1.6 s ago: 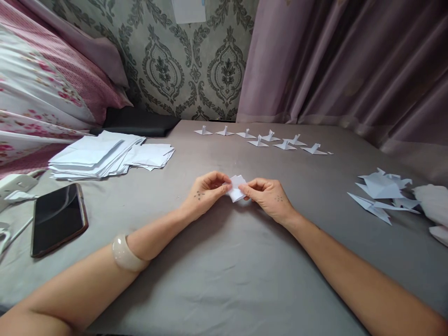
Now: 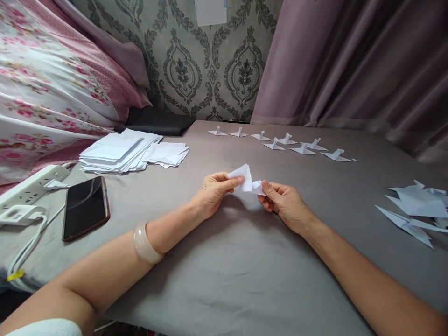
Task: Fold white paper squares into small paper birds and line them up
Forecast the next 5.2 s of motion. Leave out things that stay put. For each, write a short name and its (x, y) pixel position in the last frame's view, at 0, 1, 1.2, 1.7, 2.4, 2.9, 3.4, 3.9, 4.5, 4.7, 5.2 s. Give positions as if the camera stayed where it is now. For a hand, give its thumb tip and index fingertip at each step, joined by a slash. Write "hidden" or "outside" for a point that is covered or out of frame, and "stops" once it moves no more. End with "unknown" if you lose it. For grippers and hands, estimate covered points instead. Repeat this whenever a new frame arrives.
white origami paper: (244, 181) (244, 186) (244, 187) (242, 188) (242, 192) (244, 187) (243, 185) (246, 183) stops
left hand: (245, 179)/(236, 184) (241, 177)/(227, 183) (246, 180)/(227, 185) (246, 184)/(239, 180) (230, 190)/(232, 176) (248, 203)/(247, 205) (238, 202)/(243, 205) (247, 200)/(244, 202) (245, 193)/(241, 195) stops
right hand: (262, 183)/(259, 198) (255, 189)/(258, 189) (249, 195)/(253, 196) (257, 196)/(245, 195) (265, 199)/(251, 198) (270, 198)/(251, 189) (262, 206)/(253, 202) (260, 204)/(253, 202) (262, 200)/(260, 204) (262, 200)/(260, 204) (266, 203)/(265, 203)

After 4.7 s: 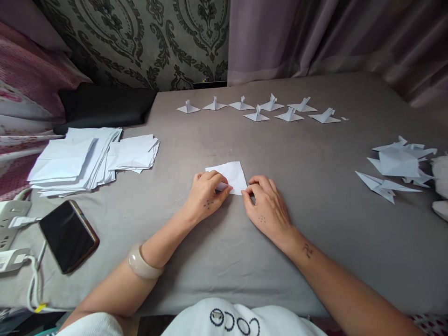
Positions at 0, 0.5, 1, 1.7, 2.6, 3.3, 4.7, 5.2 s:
left hand: (229, 188)/(226, 188) (229, 187)/(227, 186) (226, 194)/(221, 189) (227, 186)/(223, 167) (233, 206)/(243, 197) (223, 186)/(221, 164) (235, 186)/(232, 187) (234, 192)/(227, 189)
right hand: (246, 192)/(245, 196) (250, 193)/(249, 194) (247, 202)/(232, 197) (246, 202)/(231, 196) (265, 206)/(245, 205) (248, 190)/(244, 190) (250, 190)/(250, 193) (252, 199)/(239, 197)

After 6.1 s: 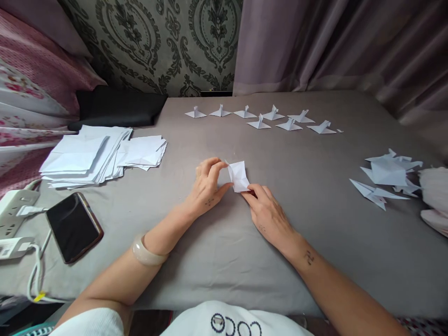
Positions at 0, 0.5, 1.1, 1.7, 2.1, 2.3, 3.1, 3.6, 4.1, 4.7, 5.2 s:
left hand: (231, 182)/(229, 167) (234, 194)/(240, 195) (240, 204)/(245, 195) (234, 190)/(237, 188) (225, 184)/(233, 168) (226, 185)/(233, 183) (239, 191)/(234, 195) (233, 195)/(233, 188) (229, 185)/(238, 181) (241, 197)/(243, 190) (234, 192)/(241, 194)
right hand: (253, 199)/(238, 193) (256, 202)/(239, 195) (272, 200)/(260, 203) (249, 191)/(247, 192) (249, 192)/(241, 188) (259, 189)/(245, 185) (254, 194)/(252, 195) (257, 199)/(245, 198) (256, 200)/(241, 192) (255, 201)/(241, 194) (260, 202)/(243, 195)

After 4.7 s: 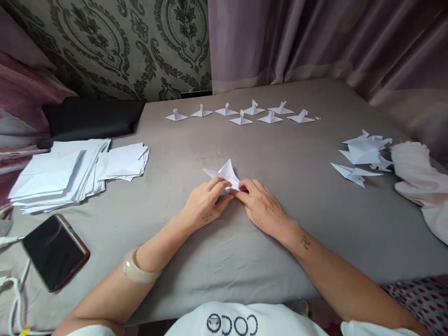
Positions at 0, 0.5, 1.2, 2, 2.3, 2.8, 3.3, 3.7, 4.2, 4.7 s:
left hand: (229, 195)/(230, 188) (221, 190)/(229, 191) (225, 196)/(234, 192) (234, 200)/(234, 192) (223, 186)/(221, 170) (226, 197)/(225, 197) (226, 190)/(223, 197) (215, 196)/(223, 194) (226, 193)/(227, 192) (227, 199)/(234, 196)
right hand: (243, 196)/(229, 191) (248, 196)/(231, 192) (256, 197)/(238, 198) (247, 189)/(244, 183) (241, 186)/(238, 188) (243, 193)/(242, 194) (242, 189)/(242, 191) (245, 195)/(231, 195) (245, 197)/(231, 198) (259, 198)/(242, 200)

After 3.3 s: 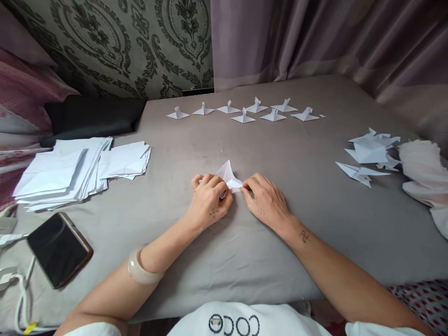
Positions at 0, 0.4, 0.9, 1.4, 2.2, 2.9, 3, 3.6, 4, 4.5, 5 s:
white origami paper: (227, 177) (228, 178) (230, 178) (231, 178) (229, 179) (226, 174) (227, 176) (236, 179) (236, 179) (235, 197) (236, 194)
left hand: (229, 189)/(225, 196) (217, 195)/(226, 193) (228, 192)/(230, 192) (230, 199)/(236, 195) (224, 188)/(223, 184) (213, 172)/(215, 174) (214, 172)/(216, 176) (229, 187)/(228, 180) (227, 190)/(234, 186) (234, 195)/(234, 195) (232, 186)/(234, 189)
right hand: (244, 188)/(245, 190) (247, 195)/(233, 194) (247, 197)/(233, 197) (262, 198)/(244, 199) (252, 194)/(243, 185) (253, 182)/(257, 171) (250, 185)/(255, 174) (250, 185)/(243, 180) (250, 188)/(242, 185) (242, 194)/(236, 194) (241, 188)/(234, 183)

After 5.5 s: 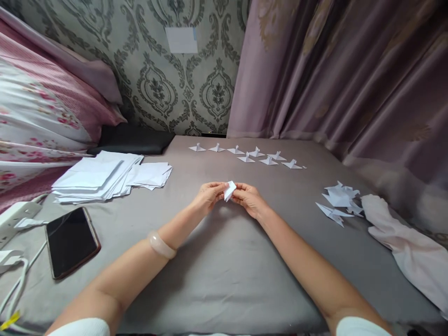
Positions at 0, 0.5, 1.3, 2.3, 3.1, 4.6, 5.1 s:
left hand: (231, 185)/(228, 186) (232, 184)/(229, 184) (228, 183)/(225, 184) (234, 189)/(231, 192) (230, 188)/(230, 190) (222, 193)/(221, 196) (221, 194)/(220, 193)
right hand: (229, 192)/(231, 187) (233, 182)/(230, 184) (228, 186)/(230, 181) (233, 183)/(231, 188) (231, 186)/(229, 187) (231, 192)/(230, 196) (230, 192)/(231, 193)

